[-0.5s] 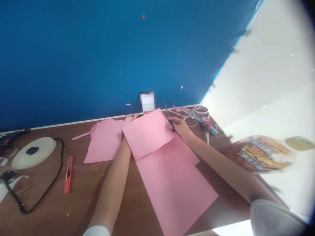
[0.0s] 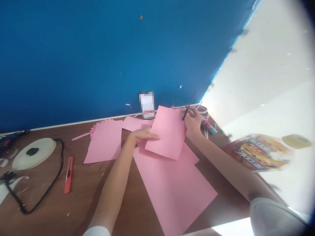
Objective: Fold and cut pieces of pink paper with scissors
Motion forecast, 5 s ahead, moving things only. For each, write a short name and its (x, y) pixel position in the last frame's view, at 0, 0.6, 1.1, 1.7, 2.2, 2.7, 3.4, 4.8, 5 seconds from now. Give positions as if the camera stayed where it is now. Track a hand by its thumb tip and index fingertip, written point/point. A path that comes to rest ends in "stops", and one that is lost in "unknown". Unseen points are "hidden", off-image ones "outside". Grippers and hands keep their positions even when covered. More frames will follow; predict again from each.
folded pink paper sheet: (167, 132) (162, 116) (165, 113) (143, 103) stops
black-handled scissors: (187, 110) (177, 114) (183, 110) (170, 122) (169, 124) stops
left hand: (159, 139)/(163, 135) (158, 125)/(158, 124) (161, 126)/(160, 125) (148, 118)/(145, 118) (147, 117)/(146, 121) (146, 117)/(145, 118) stops
right hand: (183, 112)/(185, 108) (174, 119)/(177, 114) (178, 115)/(181, 110) (169, 125)/(169, 121) (167, 128)/(166, 124) stops

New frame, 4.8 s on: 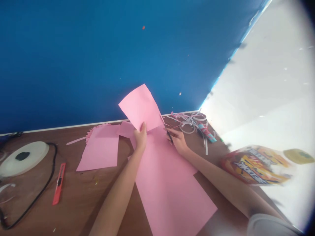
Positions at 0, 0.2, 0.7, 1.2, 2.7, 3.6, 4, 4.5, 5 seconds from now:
folded pink paper sheet: (141, 109) (141, 109) (142, 108) (145, 109) (148, 109) stops
left hand: (145, 123)/(144, 123) (145, 123)/(144, 123) (146, 123)/(144, 122) (148, 123)/(145, 122) (149, 124)/(146, 122) stops

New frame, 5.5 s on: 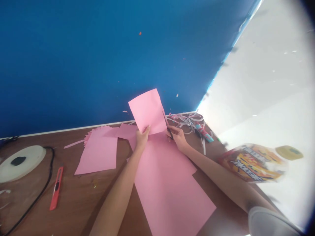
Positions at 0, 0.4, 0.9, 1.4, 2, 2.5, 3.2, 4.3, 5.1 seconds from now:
folded pink paper sheet: (148, 113) (147, 112) (149, 113) (156, 116) (153, 118) (145, 137) (148, 141) (147, 144) (147, 144)
black-handled scissors: (168, 127) (167, 127) (168, 127) (172, 122) (172, 123) (163, 138) (164, 139) (163, 136) (163, 136)
left hand: (149, 126)/(147, 124) (148, 126)/(146, 124) (150, 126)/(148, 125) (154, 128)/(152, 125) (148, 128)/(151, 125) (136, 114)/(131, 107) (142, 124)/(143, 118) (143, 122)/(144, 122) (143, 123)/(142, 123)
right hand: (166, 131)/(165, 128) (165, 132)/(164, 130) (166, 131)/(166, 129) (169, 127)/(168, 124) (169, 128)/(168, 126) (161, 140)/(158, 137) (163, 142)/(158, 140) (163, 139)/(158, 138) (163, 141)/(157, 137)

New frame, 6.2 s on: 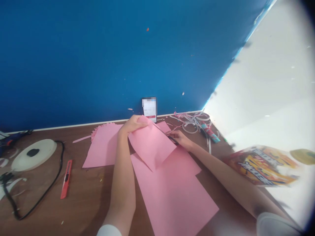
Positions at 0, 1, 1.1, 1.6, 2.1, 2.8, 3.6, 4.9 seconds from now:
thin pink paper strip: hidden hidden hidden (159, 127) (160, 126) (163, 123) (160, 125) (159, 126)
left hand: (150, 124)/(148, 122) (149, 125)/(148, 122) (149, 125)/(148, 123) (153, 126)/(152, 123) (156, 125)/(156, 124) (154, 122)/(154, 121) (156, 124)/(155, 124) (155, 124)/(154, 125)
right hand: (167, 139)/(162, 137) (169, 138)/(171, 144) (170, 138)/(170, 143) (167, 138)/(164, 138) (166, 137)/(165, 137) (168, 136)/(165, 136) (168, 136)/(162, 135) (167, 138)/(161, 136)

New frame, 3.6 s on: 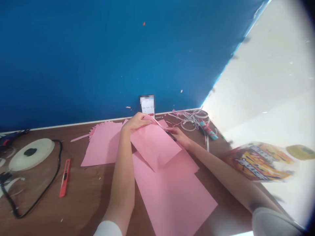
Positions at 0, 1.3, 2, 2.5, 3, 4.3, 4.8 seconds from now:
folded pink paper sheet: (155, 144) (153, 144) (153, 144) (154, 145) (153, 144) (157, 155) (157, 159)
thin pink paper strip: (158, 123) (157, 124) (157, 124) (157, 123) (158, 124) (171, 115) (167, 119)
left hand: (154, 122)/(153, 122) (153, 122)/(152, 123) (151, 120)/(150, 123) (152, 119)/(152, 122) (152, 119)/(150, 122) (165, 129)/(159, 131) (162, 133)/(158, 133)
right hand: (166, 134)/(160, 133) (165, 135)/(159, 134) (165, 137)/(159, 135) (164, 136)/(158, 134) (165, 137)/(161, 135) (167, 132)/(169, 123) (165, 134)/(165, 123)

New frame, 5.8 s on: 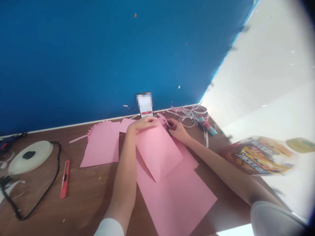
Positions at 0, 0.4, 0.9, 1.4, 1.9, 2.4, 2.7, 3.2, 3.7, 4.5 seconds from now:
folded pink paper sheet: (158, 151) (159, 147) (158, 147) (157, 147) (159, 151) (162, 157) stops
left hand: (160, 125)/(157, 127) (159, 122)/(160, 122) (158, 122)/(159, 123) (159, 122)/(153, 125) (159, 125)/(156, 127) (158, 134)/(163, 127) (161, 123)/(164, 119) (160, 119)/(161, 121) (159, 118)/(159, 119) (155, 121)/(156, 117)
right hand: (166, 130)/(164, 122) (164, 133)/(161, 126) (164, 133)/(161, 127) (164, 133)/(160, 129) (164, 132)/(162, 128) (166, 130)/(164, 127) (169, 130)/(166, 124) (169, 131)/(166, 125) (169, 129)/(169, 119) (171, 128)/(171, 119)

